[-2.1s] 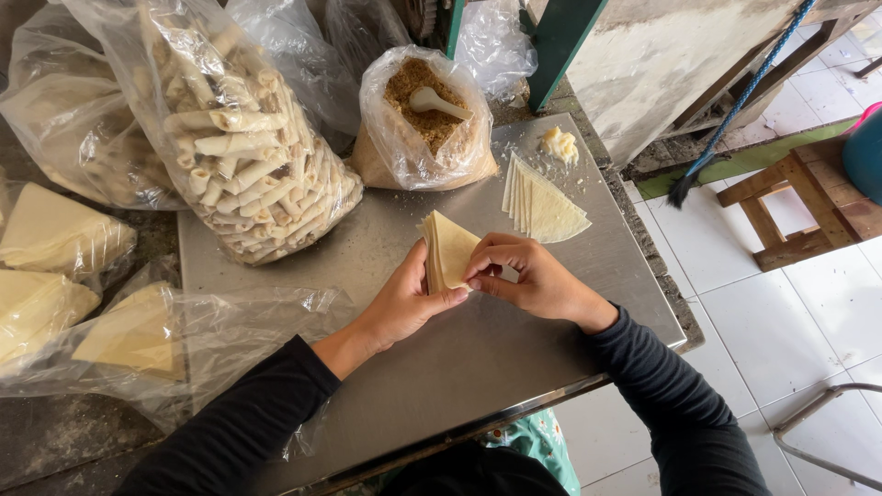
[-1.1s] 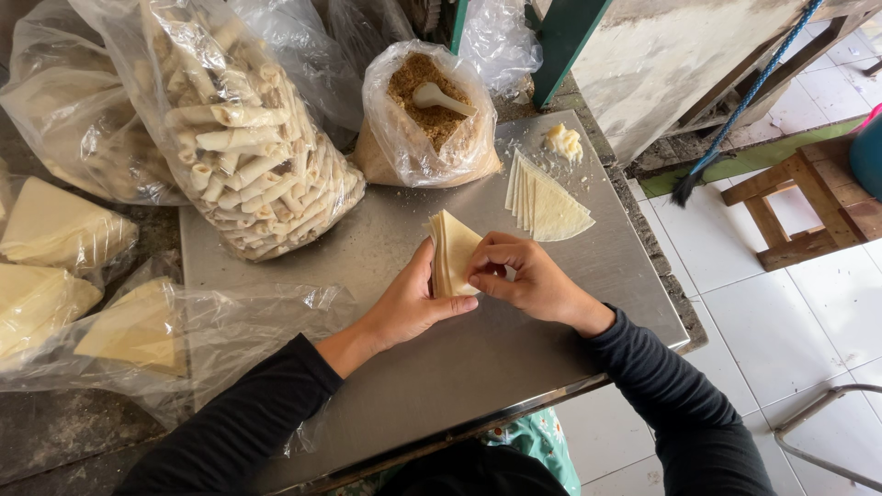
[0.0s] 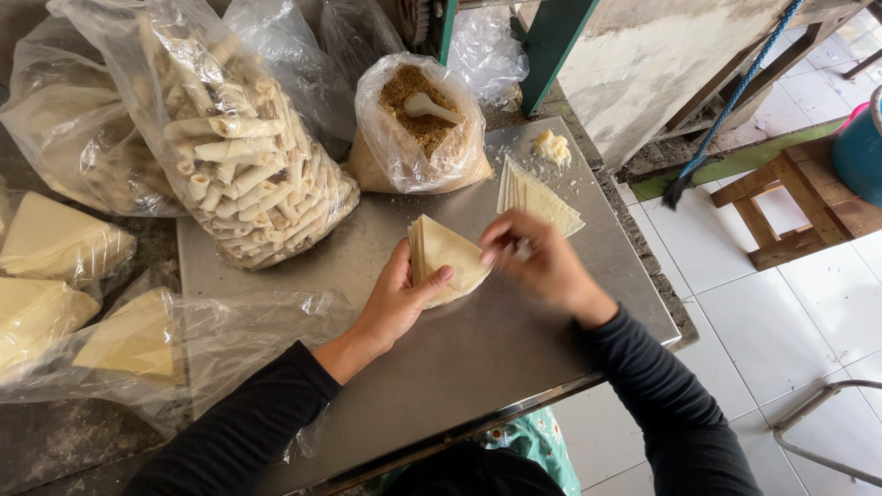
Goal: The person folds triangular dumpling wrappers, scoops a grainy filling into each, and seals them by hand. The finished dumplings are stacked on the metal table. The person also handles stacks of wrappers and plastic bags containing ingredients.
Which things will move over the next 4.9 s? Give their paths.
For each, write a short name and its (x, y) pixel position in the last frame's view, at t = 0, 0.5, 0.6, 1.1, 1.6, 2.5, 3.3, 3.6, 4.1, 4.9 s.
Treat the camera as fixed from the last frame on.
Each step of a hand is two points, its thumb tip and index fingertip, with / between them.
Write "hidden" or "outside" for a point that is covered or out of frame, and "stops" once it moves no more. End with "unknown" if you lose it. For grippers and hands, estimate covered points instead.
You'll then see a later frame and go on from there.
right hand: (485, 260)/(485, 244) (532, 242)/(531, 240) (534, 239)/(532, 238) (543, 228)/(543, 228) (577, 209)/(578, 200) (571, 213)/(582, 213) (540, 203)/(546, 194) (537, 204)/(546, 195) (538, 205)/(545, 197) (542, 201)/(548, 187)

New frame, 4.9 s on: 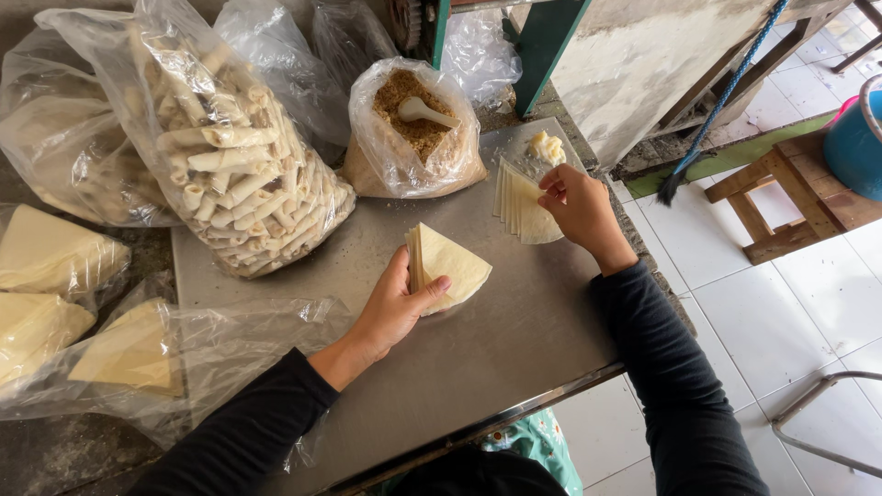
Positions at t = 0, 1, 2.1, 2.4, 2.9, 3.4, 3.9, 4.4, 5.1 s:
right hand: (540, 200)/(545, 186) (521, 200)/(515, 194) (549, 191)/(554, 186) (537, 213)/(541, 201) (532, 247)/(531, 233) (533, 230)/(531, 228) (536, 229)/(537, 229) (471, 304)/(472, 265) (557, 207)/(553, 198)

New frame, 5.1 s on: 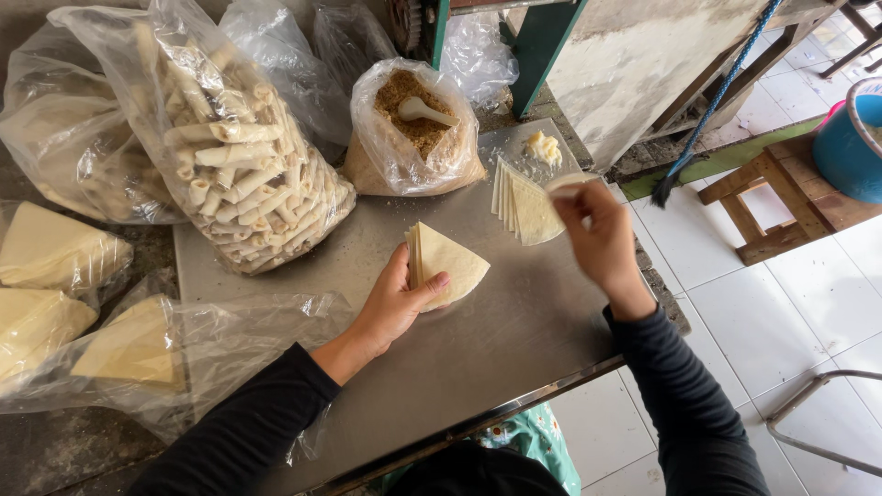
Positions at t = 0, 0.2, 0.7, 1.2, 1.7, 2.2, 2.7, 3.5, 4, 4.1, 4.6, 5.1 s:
stack of triangular wrappers: (445, 265) (443, 260) (444, 263) (444, 263) (436, 256) (417, 249) (420, 249) (424, 253) (429, 255) (430, 254) (441, 255) (439, 258)
thin triangular wrapper: (569, 186) (432, 338) (432, 338) (432, 338) (426, 338) (449, 295) (462, 294) (544, 228) stops
left hand: (445, 275)/(438, 250) (442, 270)/(439, 245) (441, 271)/(437, 254) (440, 269)/(438, 253) (432, 263)/(429, 245) (416, 251)/(412, 231) (418, 252)/(415, 238) (422, 257)/(420, 241) (426, 259)/(423, 244) (425, 258)/(424, 245) (439, 297)/(440, 242) (453, 298)/(445, 250)
right hand: (554, 206)/(549, 197) (505, 320)/(489, 291) (571, 223)/(582, 219) (570, 224)/(582, 222) (452, 312)/(449, 285) (472, 280)/(471, 272) (472, 280)/(464, 270) (558, 214)/(562, 208) (560, 217)/(563, 209) (560, 218)/(562, 209) (472, 294)/(467, 277) (464, 290)/(458, 285)

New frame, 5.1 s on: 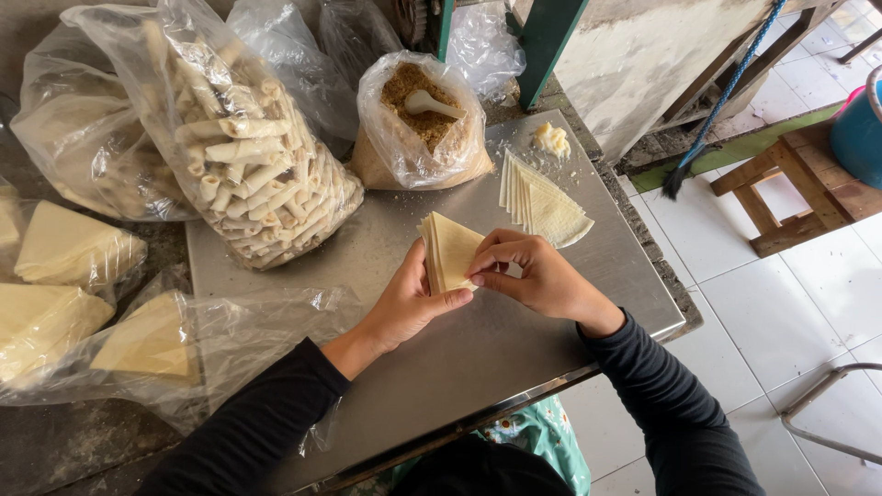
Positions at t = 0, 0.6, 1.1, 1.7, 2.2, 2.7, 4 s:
stack of triangular wrappers: (451, 251) (449, 251) (447, 250) (461, 258) (461, 259) (460, 260) (466, 263)
thin triangular wrapper: (458, 248) (456, 248) (456, 249) (575, 179) (557, 217) (560, 215) (554, 194)
left hand: (466, 291)/(457, 243) (464, 287)/(457, 243) (463, 283)/(457, 243) (461, 276)/(458, 243) (459, 274)/(457, 243) (459, 274)/(457, 244) (461, 283)/(458, 241)
right hand: (477, 282)/(470, 278) (475, 293)/(469, 282) (470, 286)/(468, 271) (599, 172)/(586, 162) (579, 225)/(559, 214) (566, 244)/(553, 231) (533, 225)/(525, 221)

